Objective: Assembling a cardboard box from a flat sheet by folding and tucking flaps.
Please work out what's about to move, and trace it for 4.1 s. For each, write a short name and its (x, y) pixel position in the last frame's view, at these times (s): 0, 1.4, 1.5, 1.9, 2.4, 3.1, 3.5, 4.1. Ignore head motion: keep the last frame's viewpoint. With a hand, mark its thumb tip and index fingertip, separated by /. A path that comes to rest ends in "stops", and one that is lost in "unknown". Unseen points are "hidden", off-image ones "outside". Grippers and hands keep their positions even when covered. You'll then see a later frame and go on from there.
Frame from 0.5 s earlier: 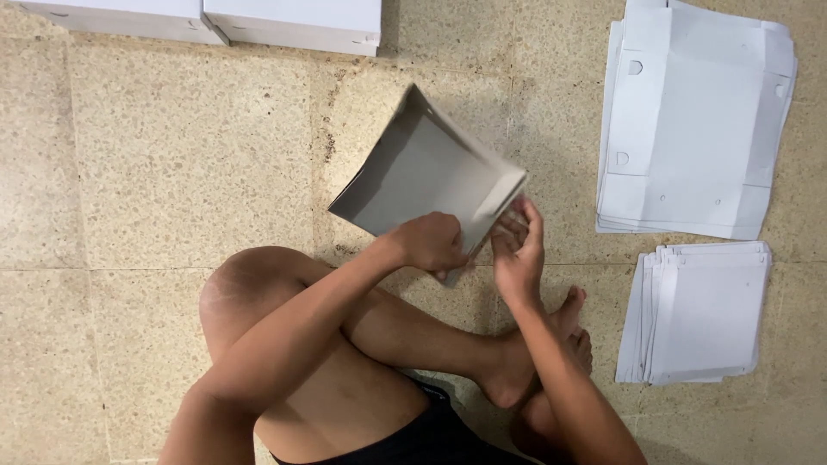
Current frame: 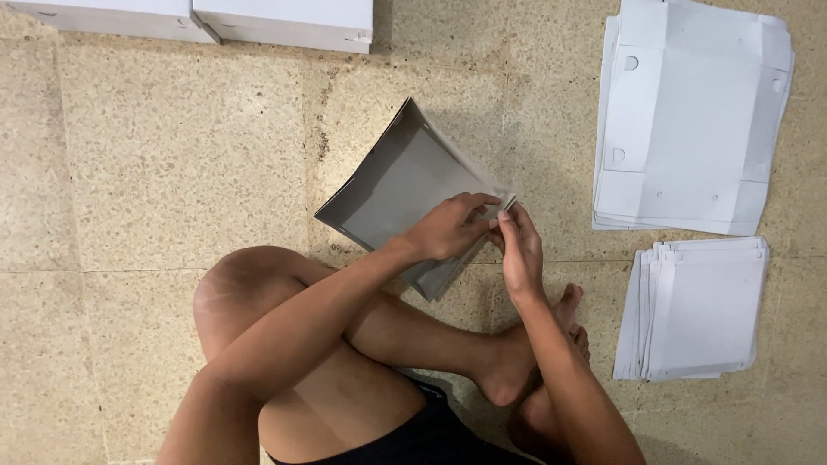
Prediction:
open cardboard box with gray interior: (413, 196) (407, 200) (405, 202) (402, 205) (400, 205) (488, 132) (480, 130) (481, 138)
left hand: (496, 218)/(501, 200) (484, 216)/(490, 208) (482, 217)/(487, 209) (482, 215)/(491, 188) (492, 227)/(492, 193) (446, 217)/(455, 208) (414, 206)/(426, 205) (412, 197)/(401, 116)
right hand: (502, 213)/(505, 196) (503, 220)/(494, 228) (504, 223)/(494, 230) (499, 227)/(499, 215) (492, 229)/(496, 208) (493, 221)/(516, 224) (494, 224)/(503, 218) (485, 221)/(573, 169)

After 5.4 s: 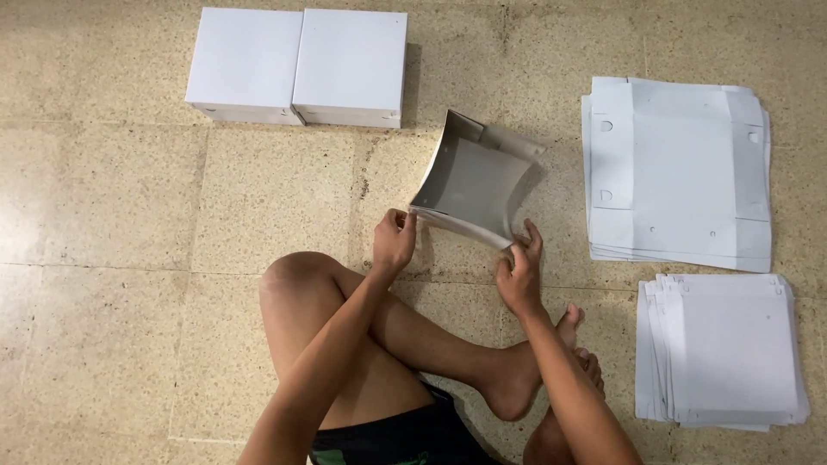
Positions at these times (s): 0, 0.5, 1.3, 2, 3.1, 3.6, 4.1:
open cardboard box with gray interior: (474, 181) (467, 189) (472, 190) (450, 195) (474, 188) (450, 173) (470, 191)
left hand: (414, 214)/(410, 222) (448, 225)/(419, 201) (427, 231)/(430, 201) (418, 207)/(393, 198) (440, 237)/(427, 192) (404, 192)/(378, 191) (437, 215)/(421, 200)
right hand: (507, 257)/(507, 231) (500, 247)/(538, 215) (498, 247)/(507, 229) (516, 249)/(530, 230) (501, 243)/(521, 224) (473, 266)/(456, 254) (488, 256)/(510, 225)

